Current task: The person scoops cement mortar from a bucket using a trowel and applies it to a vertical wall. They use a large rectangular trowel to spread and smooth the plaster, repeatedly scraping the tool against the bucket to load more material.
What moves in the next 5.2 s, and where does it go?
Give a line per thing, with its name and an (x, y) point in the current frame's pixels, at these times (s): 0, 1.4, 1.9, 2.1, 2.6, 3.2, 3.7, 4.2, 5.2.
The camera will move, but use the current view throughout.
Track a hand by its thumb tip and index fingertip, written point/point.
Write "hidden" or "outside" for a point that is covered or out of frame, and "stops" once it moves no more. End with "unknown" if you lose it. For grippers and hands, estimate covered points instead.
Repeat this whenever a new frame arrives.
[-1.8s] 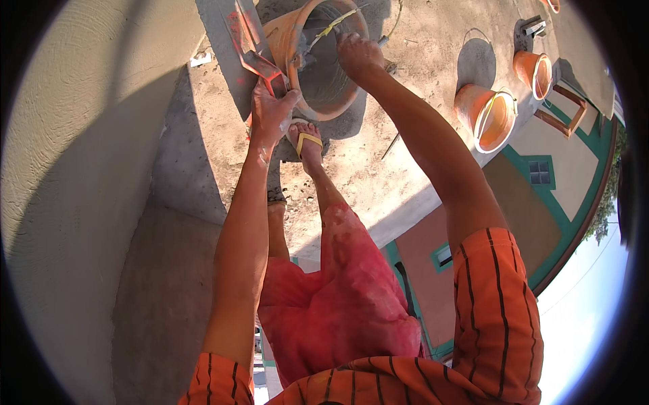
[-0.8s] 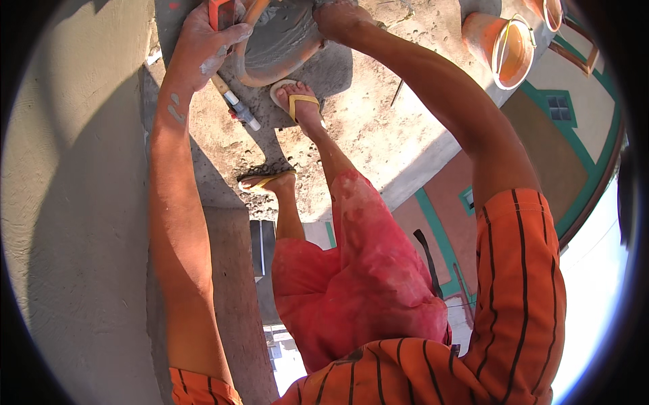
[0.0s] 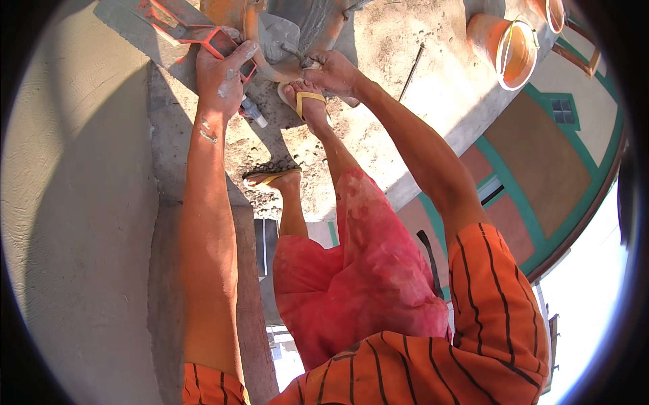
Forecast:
large rectangular plastering trowel with red handle: (167, 30) hidden hidden hidden hidden (120, 397) (103, 396) hidden hidden
small scooping trowel with wooden handle: (292, 51) (261, 223) (276, 168) (269, 91) (193, 159) (212, 174) (226, 185) stops
orange bucket of mortar: (284, 30) (232, 39) stops
right hand: (304, 75)/(305, 67) (291, 273)/(294, 238) (314, 152)/(293, 143) (323, 112)/(310, 93) (275, 171)/(255, 136) outside (116, 398)/(98, 392) unknown

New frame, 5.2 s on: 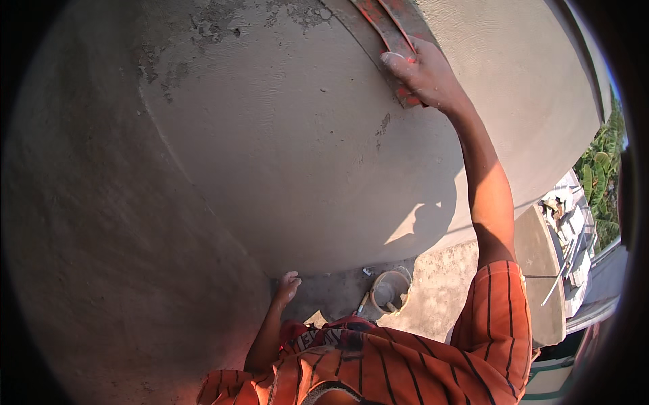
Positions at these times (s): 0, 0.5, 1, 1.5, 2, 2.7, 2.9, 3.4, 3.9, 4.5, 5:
large rectangular plastering trowel with red handle: (387, 35) (407, 111) (381, 167) (502, 12) outside (327, 176) (318, 46) (509, 132) (309, 184) (406, 205) (310, 148)
left hand: (299, 279)/(298, 272) (285, 290)/(283, 284) (280, 288)/(279, 283) (305, 266)/(303, 260) (278, 287)/(277, 282) (301, 285)/(300, 280) (295, 288)/(294, 282) (282, 299)/(281, 294) (296, 286)/(294, 280) (279, 308)/(277, 303) (299, 295)/(297, 288)
right hand: (389, 61)/(402, 68) (409, 128)/(405, 134) (391, 185)/(398, 178) (502, 10)/(514, 12) outside (324, 190)/(316, 171) (332, 66)/(330, 41) (517, 123)/(513, 122) (309, 193)/(310, 178) (415, 205)/(414, 202) (295, 159)/(293, 134)

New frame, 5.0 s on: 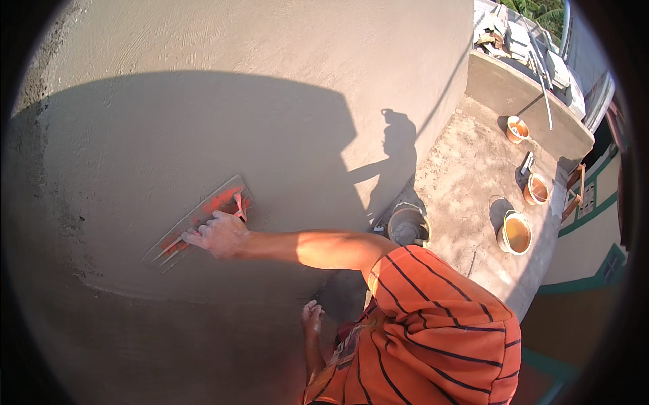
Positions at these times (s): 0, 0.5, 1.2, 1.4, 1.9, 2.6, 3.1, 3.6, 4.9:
large rectangular plastering trowel with red handle: (201, 223) (377, 58) (393, 266) (384, 269) (374, 243) (401, 209) (404, 206) (404, 206) (407, 211)
small scooping trowel with wooden handle: (411, 238) (411, 238) (411, 238) (408, 236) (408, 241) (418, 236) (412, 235) (415, 228) (435, 233)
orange bucket of mortar: (408, 226) (408, 226) (408, 226) (408, 226) (406, 225) (427, 218) (425, 223) stops
left hand: (321, 309)/(316, 304) (335, 309)/(331, 306) (393, 276)/(391, 275) (391, 270)/(390, 271) (391, 250)/(387, 247) (411, 220)/(407, 222) (414, 215)/(410, 213) (417, 213)/(413, 211) (428, 216)/(424, 216)
right hand: (199, 239)/(181, 226) (381, 54)/(387, 53) (395, 265)/(393, 263) (410, 245)/(412, 243) (418, 246)/(419, 244) (424, 243)/(424, 243) (419, 244)/(420, 244) (420, 234)/(422, 236) (436, 235)/(439, 238)

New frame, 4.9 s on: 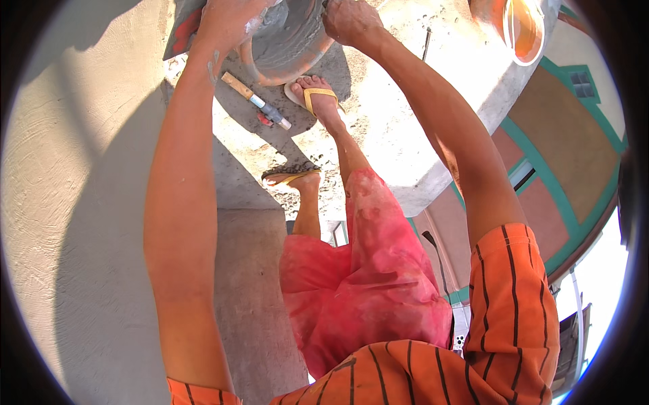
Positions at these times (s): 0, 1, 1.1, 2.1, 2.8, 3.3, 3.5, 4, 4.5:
large rectangular plastering trowel with red handle: (186, 25) (186, 25) (183, 27) (196, 106) (234, 160) (287, 134) (291, 141) (279, 139) (248, 168)
small scooping trowel with wooden handle: (322, 6) (309, 38) (308, 39) (306, 47) (313, 134) (320, 184) (324, 156) (353, 104) hidden
orange bucket of mortar: (284, 35) (294, 65) (292, 66) (213, 117) outside stops
left hand: outside (305, 3)/outside (304, 2)/outside (228, 93)/(226, 83) (228, 179)/(245, 158) (265, 149)/(284, 124) (251, 168)/(268, 143) (245, 223)/(258, 201) (247, 266)/(256, 244)
right hand: (330, 16)/(340, 18) (310, 39)/(318, 34) (308, 42)/(316, 37) (325, 69)/(337, 75) (330, 201)/(330, 183) (333, 283)/(336, 253) (365, 241)/(346, 222) (351, 142)/(343, 128) (313, 80)/(304, 56)

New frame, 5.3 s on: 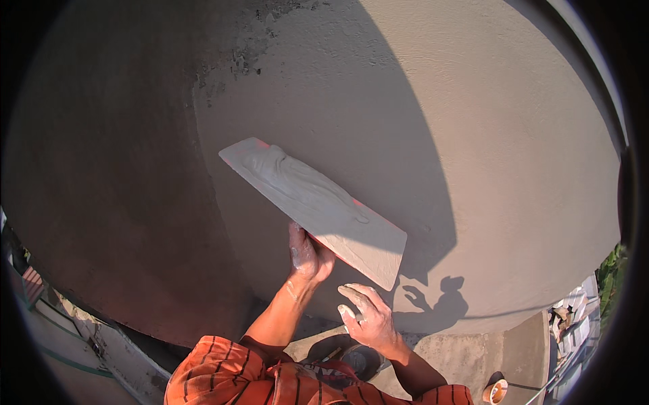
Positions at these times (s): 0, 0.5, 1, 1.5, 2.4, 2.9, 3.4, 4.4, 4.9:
large rectangular plastering trowel with red handle: (314, 208) (257, 134) (264, 67) (408, 35) (316, 42) (533, 94) (301, 43) (302, 59) (548, 111)
left hand: (300, 216)/(321, 205) (253, 140)/(263, 131) (250, 77)/(263, 74) (133, 176)/(125, 156) (119, 248)/(114, 238) (116, 239)/(113, 228) (124, 240)/(119, 234) (118, 247)/(117, 240) (113, 224)/(114, 216)
right hand: (344, 310)/(343, 294) (283, 179)/(277, 147) (268, 86)/(284, 73) (405, 37)/(414, 50) (293, 65)/(311, 69) (533, 99)/(529, 102) (276, 64)/(285, 67) (274, 74)/(290, 74) (529, 117)/(533, 115)

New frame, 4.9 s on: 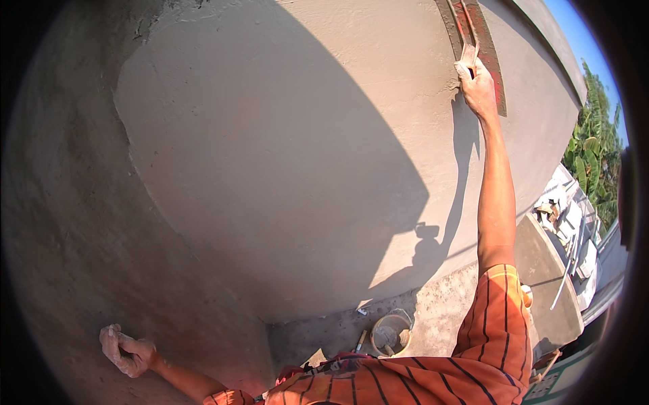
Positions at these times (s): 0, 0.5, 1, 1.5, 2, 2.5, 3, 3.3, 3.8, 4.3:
large rectangular plastering trowel with red handle: (474, 53) (209, 29) (196, 54) (200, 76) (170, 101) (181, 106) (468, 93) (455, 64) (146, 42) (224, 201)
left hand: (113, 337)/(110, 330) (135, 352)/(129, 349) (144, 367)/(131, 367) (142, 362)/(128, 358) (146, 367)/(131, 365) (127, 362)/(123, 357) (98, 328)/(94, 320) (106, 330)/(104, 322) (133, 348)/(124, 347) (137, 363)/(124, 360)
right hand: (456, 65)/(459, 61) (189, 46)/(200, 53) (178, 57)/(182, 68) (174, 94)/(186, 96) (160, 120)/(168, 123) (160, 135)/(171, 127) (467, 100)/(463, 104) (448, 69)/(441, 74) (140, 43)/(144, 55) (241, 213)/(249, 200)

